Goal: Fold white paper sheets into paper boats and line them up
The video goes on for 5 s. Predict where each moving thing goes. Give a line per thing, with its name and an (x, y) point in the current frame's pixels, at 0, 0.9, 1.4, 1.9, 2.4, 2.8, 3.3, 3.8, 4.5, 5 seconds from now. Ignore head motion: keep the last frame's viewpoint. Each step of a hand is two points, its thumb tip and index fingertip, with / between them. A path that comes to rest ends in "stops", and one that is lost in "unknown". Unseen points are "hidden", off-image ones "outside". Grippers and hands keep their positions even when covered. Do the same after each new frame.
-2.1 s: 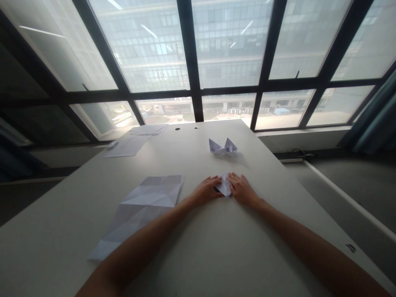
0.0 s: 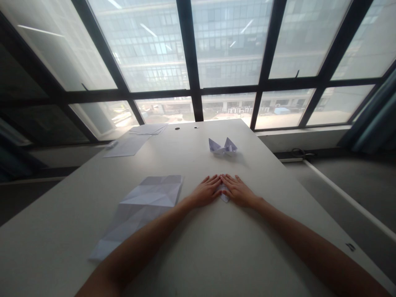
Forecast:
right hand: (222, 191)/(219, 178) (235, 181)/(234, 173) (232, 181)/(230, 175) (229, 183)/(227, 176) (228, 186)/(228, 181) (228, 187)/(229, 186) (225, 188)/(220, 181) (227, 185)/(227, 185) (230, 184)/(231, 182) (230, 188)/(231, 183)

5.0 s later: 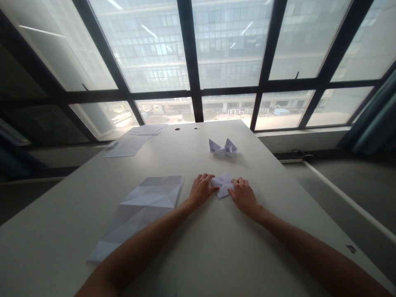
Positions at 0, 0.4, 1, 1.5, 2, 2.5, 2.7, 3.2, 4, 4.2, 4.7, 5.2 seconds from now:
left hand: (218, 188)/(216, 178) (218, 188)/(217, 175) (213, 176)/(212, 170) (215, 177)/(215, 171) (216, 179)/(216, 182) (216, 180)/(220, 179) (215, 185)/(221, 185) (218, 186)/(221, 186) (214, 183)/(221, 177) (220, 190)/(226, 180) (223, 194)/(225, 178) (223, 192)/(224, 178)
right hand: (230, 189)/(231, 184) (229, 188)/(230, 184) (229, 183)/(230, 172) (226, 186)/(228, 171) (228, 181)/(229, 182) (232, 181)/(230, 182) (235, 184)/(230, 185) (231, 184)/(230, 185) (233, 182)/(232, 180) (234, 182)/(229, 181) (222, 194)/(220, 180) (226, 189)/(227, 177)

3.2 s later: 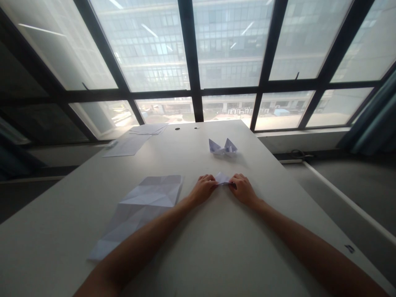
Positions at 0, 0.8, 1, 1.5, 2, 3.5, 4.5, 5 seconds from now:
left hand: (218, 185)/(220, 186) (213, 183)/(220, 177) (219, 190)/(225, 180) (222, 194)/(224, 178) (222, 192)/(223, 178) (221, 190)/(221, 178) unknown
right hand: (230, 184)/(229, 185) (233, 182)/(231, 180) (233, 182)/(229, 181) (221, 194)/(220, 180) (226, 189)/(227, 177) (225, 190)/(222, 179) stops

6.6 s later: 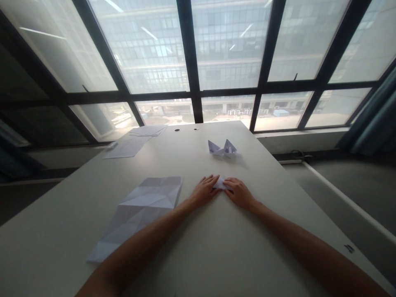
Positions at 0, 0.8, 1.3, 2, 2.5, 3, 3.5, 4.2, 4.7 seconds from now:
white folded paper boat: (220, 184) (224, 184) (221, 187) (221, 185) (223, 185) (223, 186) (219, 183) (218, 186) (219, 193)
left hand: (220, 189)/(220, 176) (216, 183)/(219, 174) (213, 187)/(221, 179) (221, 191)/(222, 177) (223, 194)/(222, 178) (222, 194)/(220, 172) (219, 183)/(218, 187) (219, 184)/(217, 189) (222, 189)/(218, 195)
right hand: (226, 189)/(222, 184) (228, 185)/(226, 172) (228, 187)/(219, 180) (222, 192)/(219, 179) (226, 189)/(223, 177) (226, 188)/(224, 175) (221, 190)/(220, 184) (221, 193)/(223, 198) (222, 191)/(227, 194)

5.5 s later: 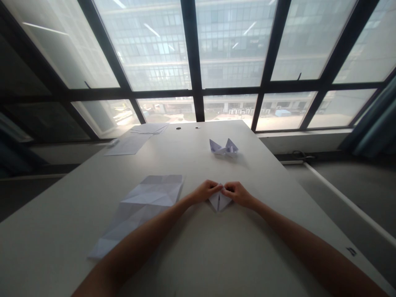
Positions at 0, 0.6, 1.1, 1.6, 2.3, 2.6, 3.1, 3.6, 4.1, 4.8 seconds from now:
white folded paper boat: (219, 199) (218, 201) (218, 202) (220, 194) (221, 175) (221, 174) (216, 175) (220, 185) (221, 189) (223, 188)
left hand: (223, 187)/(215, 195) (223, 188)/(215, 195) (223, 189)/(215, 196) (219, 181)/(216, 190) (200, 166)/(202, 172) (204, 167)/(206, 170) (211, 172)/(212, 170) (222, 187)/(220, 184) (219, 179)/(219, 183) (221, 185)/(222, 187)
right hand: (222, 190)/(229, 195) (223, 190)/(226, 195) (223, 190)/(228, 196) (226, 186)/(228, 192) (241, 171)/(239, 177) (241, 172)/(239, 176) (235, 178)/(235, 183) (223, 190)/(229, 196) stops

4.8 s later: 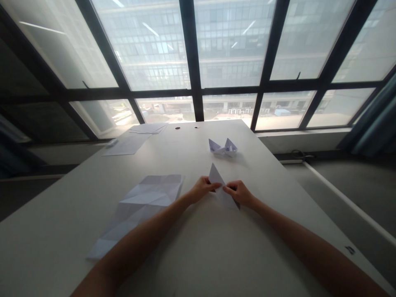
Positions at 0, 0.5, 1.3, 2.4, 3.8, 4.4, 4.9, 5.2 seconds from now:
white folded paper boat: (222, 188) (224, 197) (219, 181) (218, 181) (219, 185) (223, 190) stops
left hand: (221, 184)/(221, 186) (215, 174)/(217, 177) (218, 179)/(221, 181) (214, 176)/(216, 177) (221, 184)/(219, 177) (225, 187)/(224, 187) (222, 188)/(223, 188) (220, 188)/(222, 189)
right hand: (223, 188)/(230, 195) (225, 195)/(234, 199) (221, 190)/(223, 193) (230, 176)/(228, 183) (222, 188)/(228, 188) (224, 185)/(228, 186) (228, 185)/(231, 183) (228, 186)/(231, 181)

